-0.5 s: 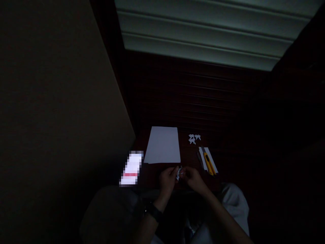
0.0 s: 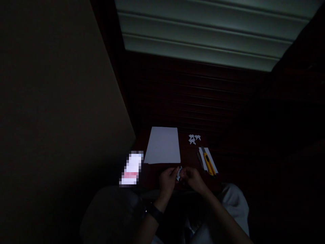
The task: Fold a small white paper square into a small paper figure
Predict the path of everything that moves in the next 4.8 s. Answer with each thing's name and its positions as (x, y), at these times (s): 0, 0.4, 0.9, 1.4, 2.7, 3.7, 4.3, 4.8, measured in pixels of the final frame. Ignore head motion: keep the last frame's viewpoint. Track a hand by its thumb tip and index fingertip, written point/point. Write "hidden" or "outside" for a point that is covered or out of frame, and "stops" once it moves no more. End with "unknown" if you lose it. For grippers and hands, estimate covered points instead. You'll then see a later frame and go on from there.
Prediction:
small folded white paper figure: (179, 174) (179, 174) (180, 175) (180, 176) (180, 173) (183, 174) (183, 179) (182, 182)
left hand: (178, 169)/(180, 171) (178, 169)/(179, 171) (179, 171)/(180, 170) (180, 173)/(180, 172) stops
right hand: (181, 174)/(181, 176) (181, 174)/(182, 177) (184, 176)/(182, 177) (184, 176)/(182, 178) (185, 174)/(183, 171) (185, 176)/(185, 169) (186, 175)/(182, 173) (185, 177)/(185, 177)

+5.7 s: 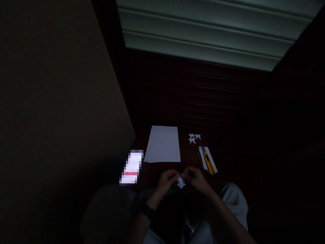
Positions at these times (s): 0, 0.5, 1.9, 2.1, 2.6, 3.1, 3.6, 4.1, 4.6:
right hand: (183, 174)/(185, 177) (184, 175)/(184, 174) (184, 176)/(185, 175) (183, 175)/(185, 174) (184, 177)/(186, 173) (185, 178)/(187, 172) (184, 181)/(186, 176) (185, 177)/(186, 175) (185, 176)/(187, 173)

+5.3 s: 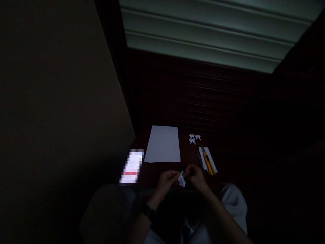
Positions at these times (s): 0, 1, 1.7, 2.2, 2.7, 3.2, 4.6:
small folded white paper figure: (182, 179) (181, 177) (181, 170) (181, 172) (182, 174) (181, 174) (184, 171)
right hand: (186, 174)/(187, 172) (184, 178)/(185, 174) (184, 170)/(185, 176) (183, 172)/(185, 179) (184, 168)/(184, 173) (183, 170)/(183, 174) (185, 178)/(183, 167)

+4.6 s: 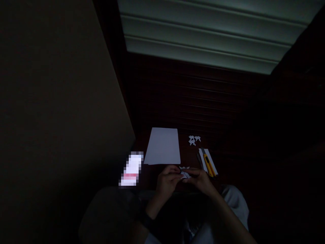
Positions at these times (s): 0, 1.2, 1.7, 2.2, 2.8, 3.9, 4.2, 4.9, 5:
left hand: (182, 177)/(184, 177) (183, 172)/(184, 169) (185, 171)/(184, 172) (188, 177)/(187, 177) (187, 178)/(185, 178) (179, 172)/(180, 171) (182, 176)/(184, 174) (181, 174)/(181, 177) (181, 172)/(181, 175)
right hand: (185, 180)/(182, 169) (186, 176)/(187, 174) (186, 177)/(189, 171) (184, 181)/(187, 172) (182, 185)/(183, 186) (184, 174)/(181, 172) (184, 177)/(181, 177) (181, 180)/(185, 182) (182, 179)/(184, 178)

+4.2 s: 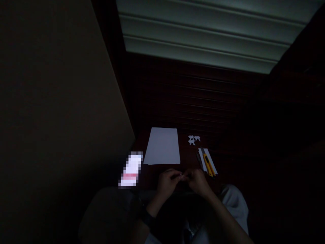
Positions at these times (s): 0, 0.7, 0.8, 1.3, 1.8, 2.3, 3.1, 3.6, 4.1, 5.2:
right hand: (183, 177)/(181, 177) (181, 180)/(184, 181) (182, 179)/(184, 178) (183, 179)/(182, 172) (185, 177)/(184, 172) (187, 176)/(185, 171) (186, 178)/(185, 173) (185, 176)/(184, 173) (186, 177)/(185, 175) (187, 180)/(188, 180)

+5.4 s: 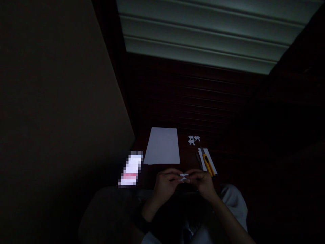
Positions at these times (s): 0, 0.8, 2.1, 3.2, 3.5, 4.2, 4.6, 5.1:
left hand: (183, 179)/(185, 179) (184, 179)/(182, 179) (187, 181)/(187, 174) (181, 181)/(176, 185) (183, 180)/(182, 182) (182, 174)/(181, 180) (182, 175)/(183, 176) (178, 169)/(182, 170)
right hand: (186, 181)/(187, 180) (185, 178)/(186, 179) (187, 178)/(188, 171) (184, 186)/(183, 181) (186, 182)/(185, 187) (183, 179)/(180, 178) (182, 183)/(182, 187) (182, 176)/(182, 184)

